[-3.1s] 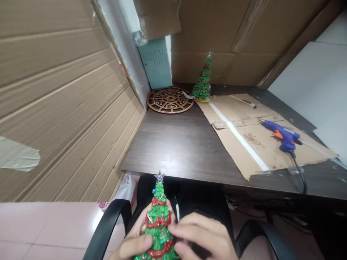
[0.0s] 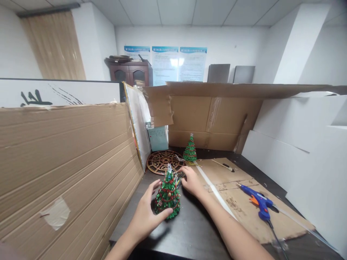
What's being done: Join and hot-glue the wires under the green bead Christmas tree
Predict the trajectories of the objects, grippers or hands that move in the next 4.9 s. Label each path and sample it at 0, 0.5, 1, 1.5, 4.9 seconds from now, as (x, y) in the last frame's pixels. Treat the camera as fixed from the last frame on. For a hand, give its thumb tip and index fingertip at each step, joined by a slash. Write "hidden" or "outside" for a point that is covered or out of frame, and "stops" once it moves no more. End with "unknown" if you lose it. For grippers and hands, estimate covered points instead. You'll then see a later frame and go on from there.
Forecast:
green bead Christmas tree with wires: (169, 195) (168, 202) (175, 198) stops
left hand: (170, 208)/(162, 182) (169, 216)/(160, 198) (157, 208)/(160, 202) (156, 205)/(158, 209) unknown
right hand: (186, 179)/(178, 173) (183, 176)/(178, 173) (176, 185)/(177, 190) (175, 187)/(175, 189) (174, 184)/(176, 181)

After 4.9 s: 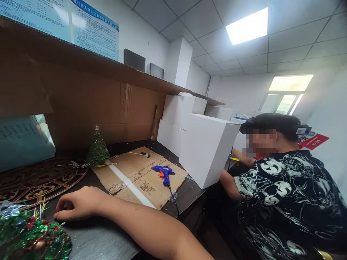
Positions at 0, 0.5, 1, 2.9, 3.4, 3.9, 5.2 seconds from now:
right hand: (55, 222)/(60, 214) (54, 222)/(59, 217) (58, 224)/(57, 223) (54, 229)/(55, 225) (53, 232)/(58, 226) (53, 233)/(55, 228) (58, 232)/(56, 230)

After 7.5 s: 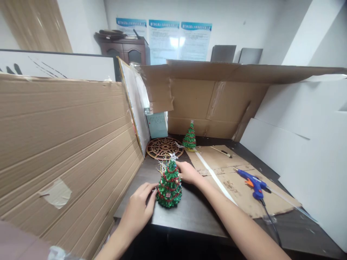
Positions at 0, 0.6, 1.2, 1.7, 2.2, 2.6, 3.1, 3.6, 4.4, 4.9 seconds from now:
green bead Christmas tree with wires: (170, 186) (170, 186) (170, 186) (174, 187) (175, 188) (174, 190) (176, 188) (175, 188) (155, 173) (158, 190)
silver star tree topper: (173, 157) (173, 157) (173, 157) (173, 157) (172, 158) (172, 159) (173, 158) (178, 147) (163, 158) hidden
left hand: (156, 190)/(161, 187) (153, 191)/(157, 194) (159, 191)/(158, 183) (184, 172)/(180, 168) (180, 174)/(177, 173) (181, 175)/(178, 174) (181, 175)/(177, 176) (182, 176)/(176, 178) (167, 172)/(160, 173) (151, 168)/(153, 168)
right hand: (174, 174)/(174, 172) (175, 174)/(175, 174) (175, 162)/(177, 167) (171, 158)/(183, 162) (171, 163)/(178, 161) (172, 163)/(180, 165) (173, 162)/(178, 162) (179, 143)/(193, 146) (186, 145)/(176, 160) (188, 155)/(185, 167)

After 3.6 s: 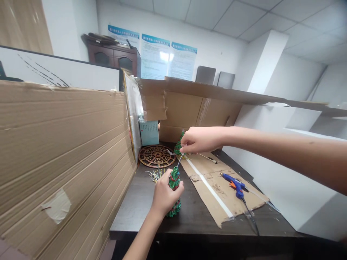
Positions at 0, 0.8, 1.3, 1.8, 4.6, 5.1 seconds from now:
green bead Christmas tree with wires: (174, 194) (155, 179) (161, 195) hidden hidden (167, 212)
silver star tree topper: (183, 153) (162, 165) hidden hidden (134, 204) (134, 204)
left hand: (181, 181)/(176, 183) (168, 178)/(160, 179) (152, 175)/(153, 175) unknown
right hand: (182, 150)/(194, 153) (184, 152)/(174, 167) (186, 161)/(183, 173) (189, 206)/(189, 204) (217, 210)/(219, 218) (213, 210)/(217, 218)

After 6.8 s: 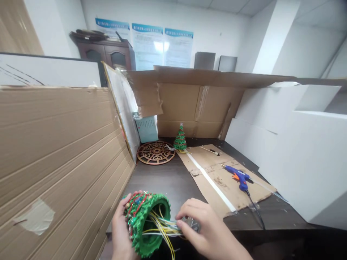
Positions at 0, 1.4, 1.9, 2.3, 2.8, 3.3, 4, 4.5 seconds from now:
green bead Christmas tree with wires: (144, 218) (157, 224) (157, 197) (157, 180) (157, 164) (167, 162) (168, 166) (167, 167)
silver star tree topper: (129, 204) (129, 204) (129, 204) (135, 192) (180, 157) (195, 157) (193, 170) (193, 171)
left hand: (135, 195)/(139, 191) (146, 197)/(145, 195) unknown
right hand: (180, 222)/(177, 226) (187, 237)/(184, 243) (150, 190)/(143, 193) (137, 196)/(132, 199) (176, 159)/(175, 159) (195, 158)/(194, 158) (192, 170)/(192, 172) (192, 172)/(194, 173)

